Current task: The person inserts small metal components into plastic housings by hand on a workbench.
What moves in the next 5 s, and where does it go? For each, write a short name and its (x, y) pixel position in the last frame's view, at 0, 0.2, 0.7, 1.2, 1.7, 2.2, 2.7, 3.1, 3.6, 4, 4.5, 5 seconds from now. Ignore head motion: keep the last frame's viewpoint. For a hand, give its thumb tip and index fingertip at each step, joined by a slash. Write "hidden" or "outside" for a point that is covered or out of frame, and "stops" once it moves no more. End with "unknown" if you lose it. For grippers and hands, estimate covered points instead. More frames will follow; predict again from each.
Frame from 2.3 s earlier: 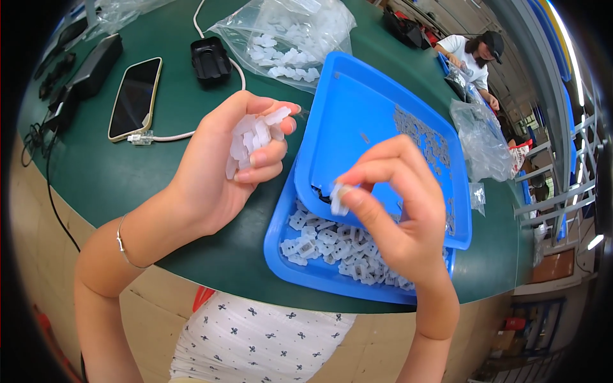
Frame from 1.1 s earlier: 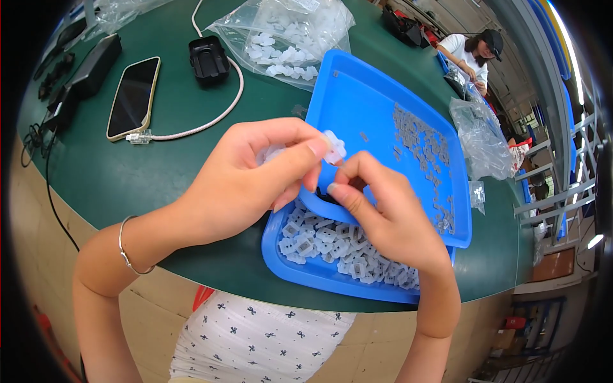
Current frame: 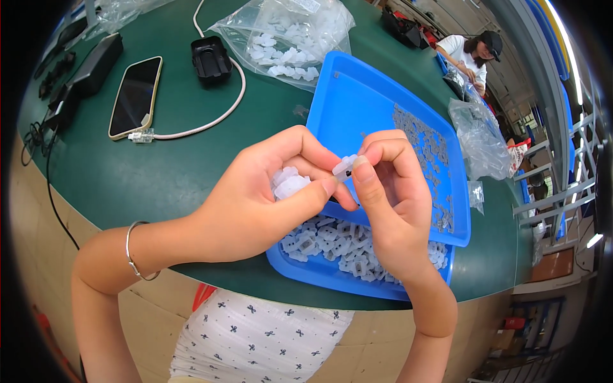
handful of white plastic housings: (289, 183) (291, 187) (296, 199) (303, 213) (296, 202) (293, 196) (285, 196) (265, 157) (287, 189) (295, 211) (302, 233) (292, 208)
white plastic housing: (345, 168) (346, 169) (341, 177) (380, 178) (344, 180) (340, 174) (347, 175) (319, 139) (337, 186) (344, 209) (354, 241) (370, 233)
small black pin insert: (348, 173) hidden hidden hidden hidden (342, 178) (349, 175) (319, 139) (339, 186) (345, 201) (356, 215) (369, 232)
small gray metal plate: hidden hidden hidden hidden hidden hidden hidden hidden (377, 192) (377, 202) (376, 217) (375, 233)
left hand: (335, 183)/(329, 173) (332, 189)/(328, 174) (329, 198)/(319, 185) (338, 224)/(344, 200) (335, 200)/(337, 194) (329, 196)/(321, 191) (333, 193)/(333, 188) (318, 157)/(315, 165) (336, 198)/(323, 209) (338, 228)/(325, 230) (343, 262)/(332, 259) (342, 241)/(341, 240)
right hand: (351, 170)/(359, 164) (349, 168)/(362, 162) (341, 172)/(346, 171) (386, 166)/(377, 175) (358, 174)/(358, 174) (349, 184)/(348, 172) (417, 175)/(415, 166) (384, 190)/(395, 187) (389, 185)/(375, 156) (359, 214)/(346, 183) (364, 250)/(360, 216) (391, 226)/(369, 212)

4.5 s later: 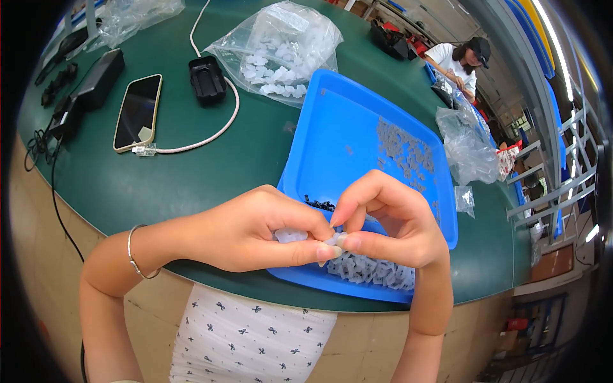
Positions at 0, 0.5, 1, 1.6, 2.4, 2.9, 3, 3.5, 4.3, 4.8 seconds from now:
handful of white plastic housings: (290, 235) (280, 212) (269, 175) (269, 168) (272, 177) (269, 173) (269, 172) (272, 174) (284, 188) (286, 190)
white plastic housing: (336, 240) (348, 232) (345, 223) hidden hidden hidden hidden hidden hidden hidden
white plastic housing: hidden hidden hidden hidden (298, 151) (308, 154) (307, 155) (311, 160) (323, 187) (328, 179)
small black pin insert: (336, 217) (347, 231) (345, 224) hidden hidden hidden hidden hidden hidden hidden
small black pin insert: hidden hidden hidden hidden hidden hidden hidden hidden (337, 180) (351, 174)
small gray metal plate: (353, 218) (352, 232) (349, 223) hidden hidden hidden hidden hidden hidden hidden
left hand: (327, 259)/(317, 258) (323, 239)/(324, 240) (281, 118)/(297, 171) (284, 117)/(310, 152) (301, 152)/(315, 151) (300, 156)/(319, 147) (300, 156)/(319, 150) (303, 161)/(316, 157) (322, 190)/(330, 182) (321, 192)/(332, 177)
right hand: (345, 249)/(340, 218) (365, 224)/(346, 214) (359, 205)/(348, 202) (318, 200)/(317, 193) (329, 209)/(327, 206) (321, 214)/(319, 209) (323, 214)/(325, 209) (336, 218)/(324, 204) (354, 178)/(346, 165) (355, 174)/(355, 168)

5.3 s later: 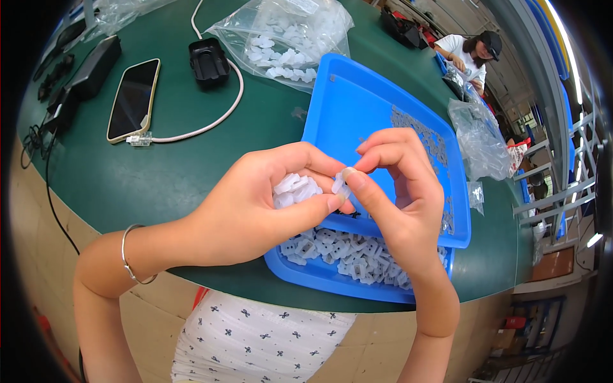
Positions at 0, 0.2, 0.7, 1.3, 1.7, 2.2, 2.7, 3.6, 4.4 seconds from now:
handful of white plastic housings: (295, 190) (297, 193) (298, 201) (302, 215) (289, 187) (288, 187) (275, 167) (291, 196) (297, 209)
white plastic housing: (342, 183) (343, 182) (347, 181) (357, 201) (340, 175) (337, 174) (330, 161) (347, 193) (356, 212)
small black pin insert: hidden hidden hidden hidden hidden (340, 177) (333, 161) (349, 193) (355, 215)
left hand: (335, 203)/(342, 180) (333, 207)/(342, 179) (325, 206)/(330, 143) (339, 225)/(346, 202) (328, 189)/(335, 183) (329, 191)/(325, 190) (323, 162)/(321, 174) (336, 204)/(333, 201) (344, 228)/(340, 224)
right hand: (351, 175)/(361, 169) (350, 179)/(360, 171) (349, 183)/(354, 176) (356, 186)/(367, 193) (360, 178)/(360, 173) (360, 183)/(358, 172) (374, 209)/(372, 196) (372, 196)/(351, 167) (371, 215)/(359, 197)

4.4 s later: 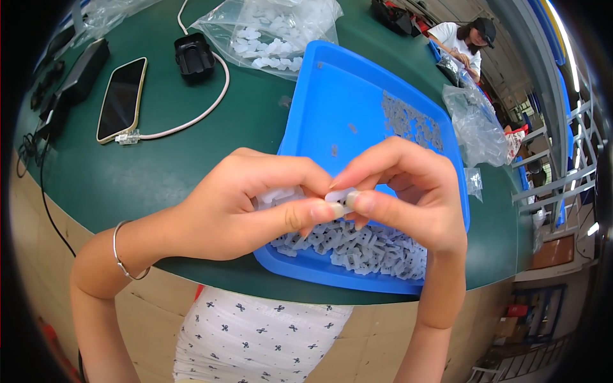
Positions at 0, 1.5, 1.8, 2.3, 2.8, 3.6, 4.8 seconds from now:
handful of white plastic housings: (279, 197) (252, 160) (270, 184) (236, 140) (255, 140) (260, 150) (264, 158)
white plastic housing: hidden (290, 139) (315, 164) (305, 174) (328, 157) (317, 145) (327, 158)
left hand: (329, 216)/(326, 213) (265, 117)/(303, 115) (286, 152)/(323, 151) (255, 100)/(279, 114) (298, 119)/(305, 151) (311, 151)/(299, 156) (318, 170)/(309, 169)
right hand: (358, 202)/(344, 183) (324, 170)/(328, 156) (331, 163)/(342, 151) (328, 171)/(333, 157) (333, 160)/(339, 156) (352, 203)/(356, 201) (348, 159)/(352, 145)

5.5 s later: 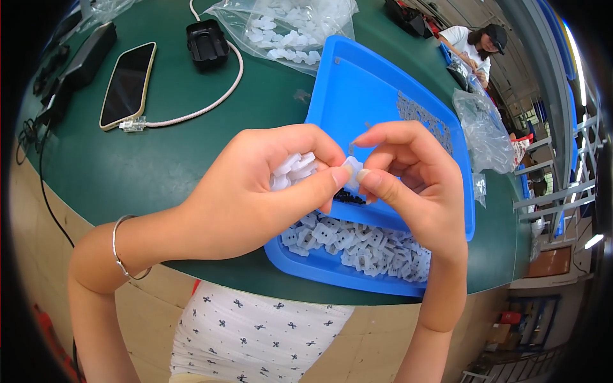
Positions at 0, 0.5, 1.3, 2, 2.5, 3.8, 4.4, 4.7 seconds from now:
handful of white plastic housings: (293, 169) (297, 174) (295, 160) (297, 149) (293, 149) (300, 182) (304, 188) (278, 146)
white plastic housing: (352, 172) (358, 181) (405, 161) (352, 154) (349, 148) (357, 195) (374, 213) (395, 189)
small black pin insert: hidden hidden hidden (355, 157) (351, 149) (357, 197) (371, 212) (393, 186)
small gray metal plate: hidden hidden hidden hidden hidden (362, 193) (378, 214) (399, 188)
left hand: (342, 177)/(339, 177) (345, 183)/(343, 185) (340, 167)/(343, 163) (340, 160)/(342, 133) (340, 154)/(343, 146) (351, 207)/(349, 199) (360, 219)/(343, 232) (312, 86)/(309, 145)
right hand: (365, 176)/(367, 144) (366, 178)/(361, 175) (402, 158)/(401, 161) (392, 120)/(389, 122) (354, 147)/(366, 143) (372, 192)/(374, 174) (383, 211)/(375, 187) (412, 199)/(407, 177)

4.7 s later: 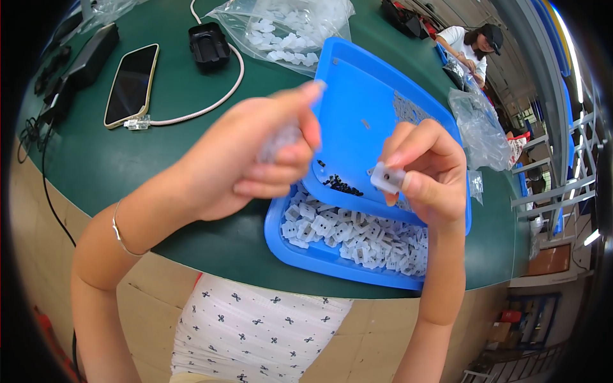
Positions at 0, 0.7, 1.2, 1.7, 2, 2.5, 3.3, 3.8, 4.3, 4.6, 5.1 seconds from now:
handful of white plastic housings: (279, 142) (285, 130) (277, 139) (282, 144) (295, 164) (303, 177) (301, 183) (309, 201) (298, 181) (298, 178) (294, 174)
white plastic housing: hidden hidden (306, 108) (338, 141) (347, 153) (354, 170) (356, 170) (358, 182) (354, 169) (352, 169) (344, 169)
small black pin insert: hidden hidden hidden (359, 147) (365, 150) hidden hidden hidden (350, 173) (351, 174) (345, 174)
left hand: (310, 86)/(308, 140) (300, 71)/(339, 122) (308, 72)/(331, 133) (335, 156)/(337, 159) (337, 172)/(336, 177) (334, 179)/(327, 185) (337, 178)/(338, 176) (333, 203)/(348, 191) (334, 189)/(332, 185) (332, 188)/(323, 190) (336, 182)/(329, 185)
right hand: (405, 188)/(400, 168) (335, 181)/(332, 174) (332, 183)/(339, 178) (365, 149)/(360, 143) (374, 149)/(367, 130) (367, 171)/(370, 146) (361, 173)/(368, 164) (360, 184)/(368, 177) (360, 181)/(364, 169) (357, 185)/(358, 166) (353, 187)/(352, 171)

